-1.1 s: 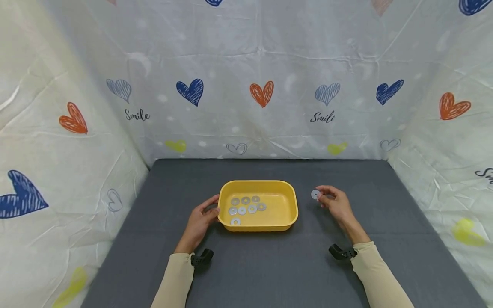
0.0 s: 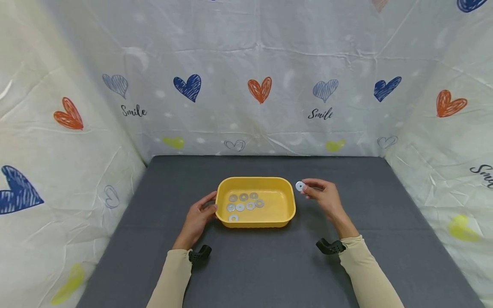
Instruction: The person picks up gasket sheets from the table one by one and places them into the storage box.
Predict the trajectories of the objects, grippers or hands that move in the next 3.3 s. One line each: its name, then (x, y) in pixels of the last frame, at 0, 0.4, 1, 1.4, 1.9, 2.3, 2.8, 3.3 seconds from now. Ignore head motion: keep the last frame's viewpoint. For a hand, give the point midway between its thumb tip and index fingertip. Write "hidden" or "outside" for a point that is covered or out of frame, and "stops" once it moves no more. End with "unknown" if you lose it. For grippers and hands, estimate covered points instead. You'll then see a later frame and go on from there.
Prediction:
round silver gasket washer: (300, 186) (292, 184) (272, 188) (264, 196) (254, 203) (252, 201) (250, 204) (249, 209)
right hand: (286, 183) (278, 181) (259, 185) (251, 192) (242, 200) (240, 198) (238, 200) (235, 204)

